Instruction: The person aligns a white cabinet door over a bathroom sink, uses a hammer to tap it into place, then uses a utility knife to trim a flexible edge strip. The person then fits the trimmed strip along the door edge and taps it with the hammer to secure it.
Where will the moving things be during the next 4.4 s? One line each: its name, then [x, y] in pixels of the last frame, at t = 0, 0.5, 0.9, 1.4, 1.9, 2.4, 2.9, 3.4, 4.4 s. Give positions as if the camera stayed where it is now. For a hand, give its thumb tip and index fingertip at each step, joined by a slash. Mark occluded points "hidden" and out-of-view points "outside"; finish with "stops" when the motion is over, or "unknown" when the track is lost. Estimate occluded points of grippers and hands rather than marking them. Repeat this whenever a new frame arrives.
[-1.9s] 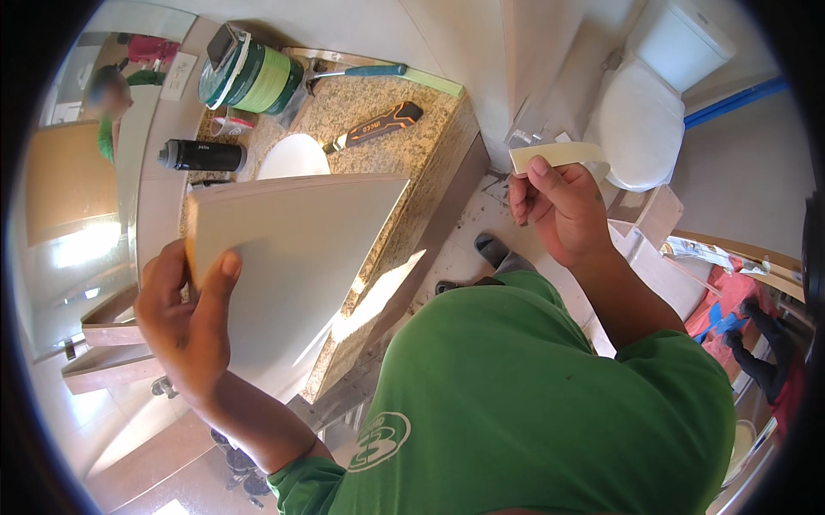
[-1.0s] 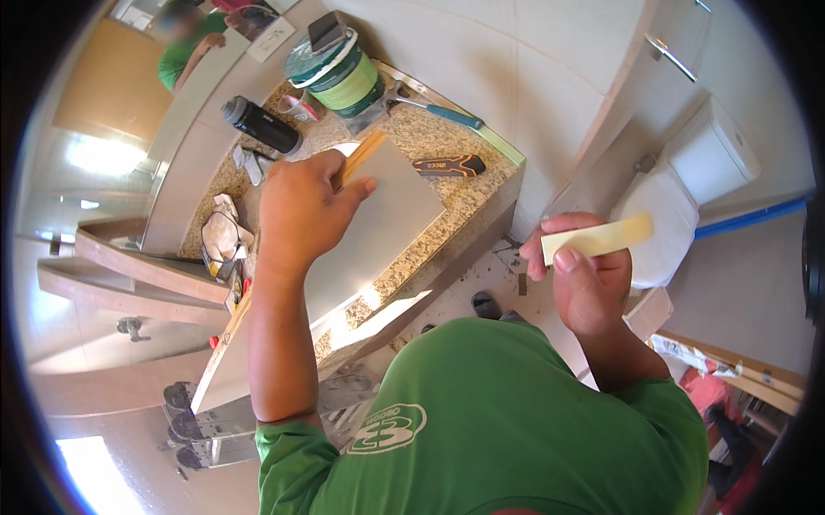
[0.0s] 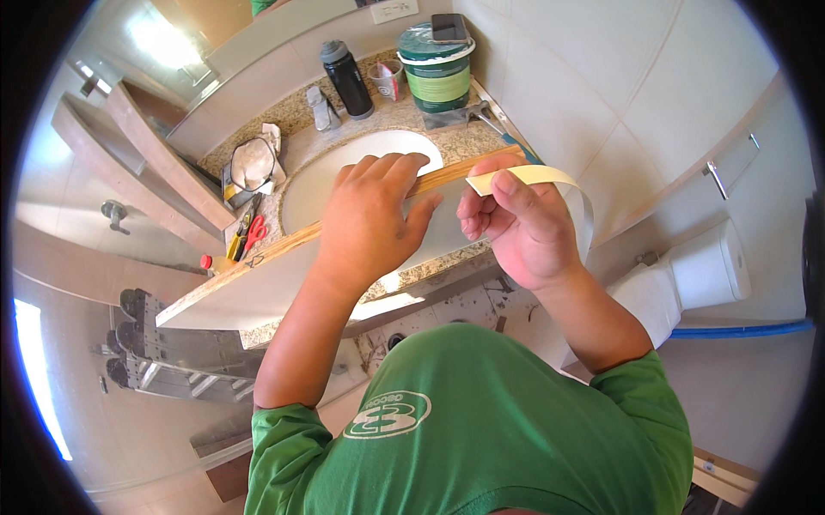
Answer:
white cabinet door panel: [309, 264] [276, 283] [286, 279] [286, 279] [346, 265] [305, 278] [292, 285] [241, 306] [218, 308]
long white flexible edge strip: [580, 200] [516, 198] [491, 202] [471, 238] [594, 55] [386, 87] [223, 215] [188, 278] [189, 286]
left hand: [430, 202]/[424, 163] [423, 230]/[437, 182] [415, 202]/[417, 188] [387, 158]/[386, 171] [359, 174]/[348, 173] [242, 238]/[233, 237] [168, 315]/[153, 316] [170, 324]/[169, 305] [173, 319]/[172, 300]
right hand: [508, 173]/[476, 173] [453, 185]/[433, 184] [440, 201]/[428, 214] [479, 268]/[482, 231] [577, 72]/[560, 41] [389, 106]/[389, 78] [220, 234]/[229, 205] [183, 299]/[182, 273] [197, 294]/[197, 270]

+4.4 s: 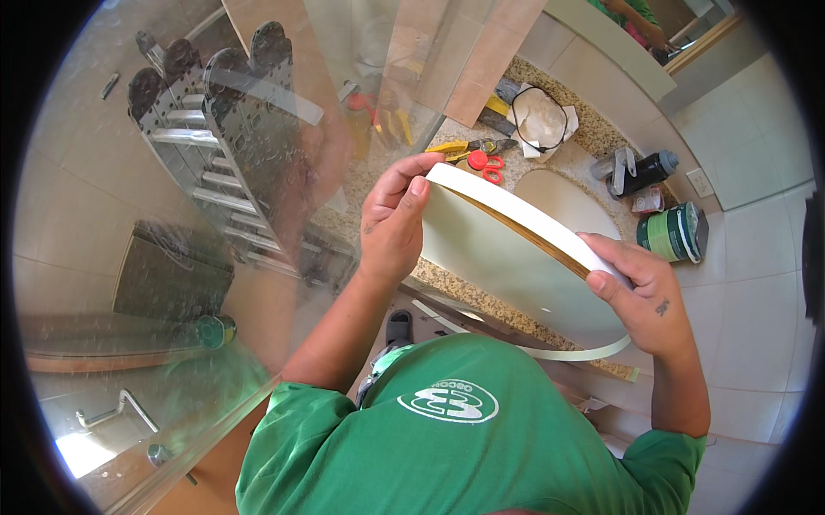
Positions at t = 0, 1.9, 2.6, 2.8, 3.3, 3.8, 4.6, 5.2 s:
white cabinet door panel: [522, 268] [510, 280] [510, 272] stops
long white flexible edge strip: [586, 256] [566, 267] [570, 262] stops
left hand: [415, 180]/[433, 156] [421, 191]/[442, 161] [436, 191]/[451, 169] [437, 191]/[450, 171] [444, 190]/[454, 174] [442, 191]/[453, 174] [455, 202]/[439, 165] [453, 202]/[439, 165]
right hand: [589, 278]/[582, 237] [574, 288]/[567, 251] [579, 285]/[572, 245] stops

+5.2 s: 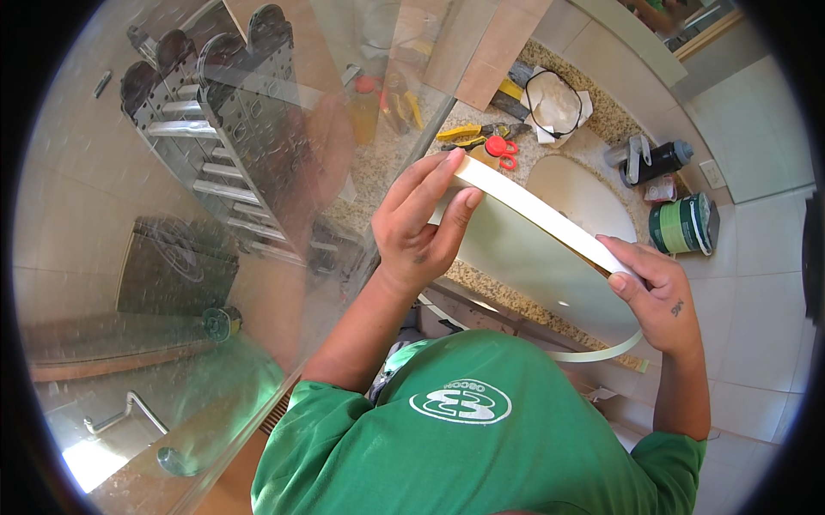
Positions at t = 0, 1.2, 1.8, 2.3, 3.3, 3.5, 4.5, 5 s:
white cabinet door panel: [540, 265] [539, 264] [537, 263] [538, 263] [537, 259] [541, 257] [559, 269] [567, 277]
left hand: [474, 191]/[460, 151] [444, 171]/[467, 148] [452, 171]/[468, 149] [448, 170]/[469, 146] [463, 184]/[478, 152] [458, 180]/[479, 155] [457, 186]/[473, 156] [475, 201]/[497, 177]

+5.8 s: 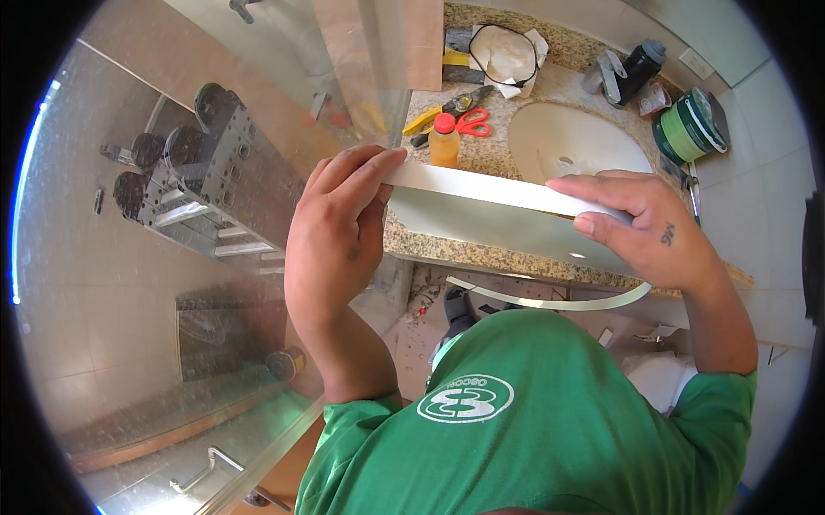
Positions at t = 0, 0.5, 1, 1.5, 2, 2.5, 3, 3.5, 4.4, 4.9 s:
white cabinet door panel: [535, 232] [548, 234] [547, 230] [550, 232] [548, 236] [555, 240] [572, 242] [590, 244] [593, 240] [606, 241]
long white flexible edge strip: [547, 200] [549, 201] [552, 202] [552, 203] [551, 208] [554, 211] [605, 226] [631, 237] [634, 236] [642, 238]
left hand: [383, 194]/[400, 153] [413, 191]/[431, 148] [454, 198]/[455, 172] [468, 207]/[474, 174] [490, 214]/[493, 181] [520, 220]/[525, 196] [526, 221]/[530, 193] [526, 224]/[532, 200] stops
right hand: [584, 224]/[555, 183] [582, 228]/[556, 188] [579, 227]/[559, 195] [578, 229]/[560, 198] [578, 234]/[556, 199] [574, 237]/[555, 198] [628, 271]/[631, 239] [680, 271]/[673, 245] [672, 266]/[660, 237] [666, 264]/[656, 231]

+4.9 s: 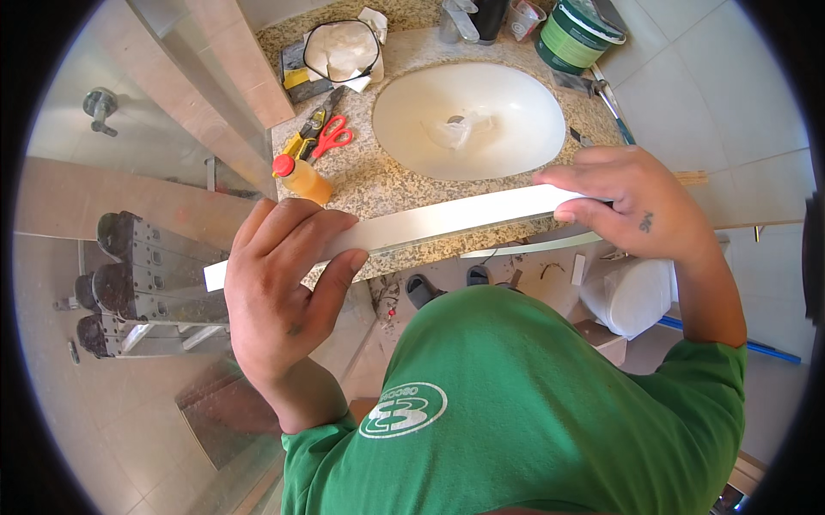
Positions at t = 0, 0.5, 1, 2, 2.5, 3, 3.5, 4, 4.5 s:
white cabinet door panel: [464, 229] [467, 222] [477, 219] [543, 215] [556, 216] [565, 219] [563, 216] [568, 214] [577, 217]
long white flexible edge strip: [513, 205] [511, 195] [518, 195] [593, 178] [606, 172] [605, 172] [603, 172] [610, 174] [616, 170]
left hand: [356, 258]/[346, 225] [420, 234]/[411, 199] [414, 235]/[408, 197] [479, 212]/[475, 185] [480, 206]/[458, 178] [482, 203]/[459, 176] [477, 206]/[451, 176] [480, 206]/[452, 181] [564, 192]/[555, 163]
right hand: [566, 215]/[540, 181] [562, 204]/[541, 179] [563, 208]/[541, 180] [666, 195]/[638, 166] [678, 183]/[655, 150] [670, 181]/[648, 153] [666, 182]/[643, 154] stops

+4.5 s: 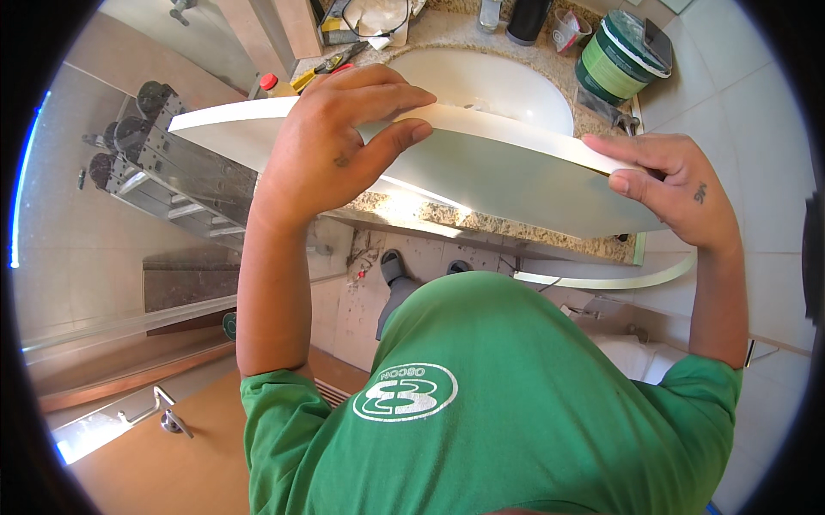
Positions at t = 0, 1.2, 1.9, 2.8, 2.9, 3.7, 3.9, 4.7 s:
white cabinet door panel: [447, 170] [495, 167] [525, 176] [606, 203] [606, 203] [565, 184] [561, 184] [600, 197]
long white flexible edge strip: [522, 134] [573, 144] [617, 169] [670, 194] [671, 195] [621, 181] [619, 181] [642, 193]
left hand: [425, 130]/[423, 99] [468, 132]/[472, 105] [452, 140]/[461, 111] [593, 173]/[604, 147] [595, 173]/[604, 148] [517, 165]/[521, 131] [520, 166]/[524, 134] [506, 158]/[505, 126]
right hand: [612, 181]/[588, 142] [611, 182]/[585, 131] [703, 239]/[702, 218] [696, 229]/[688, 216] [697, 231]/[689, 217] [688, 234]/[688, 212] [687, 234]/[688, 212] [682, 233]/[685, 206]

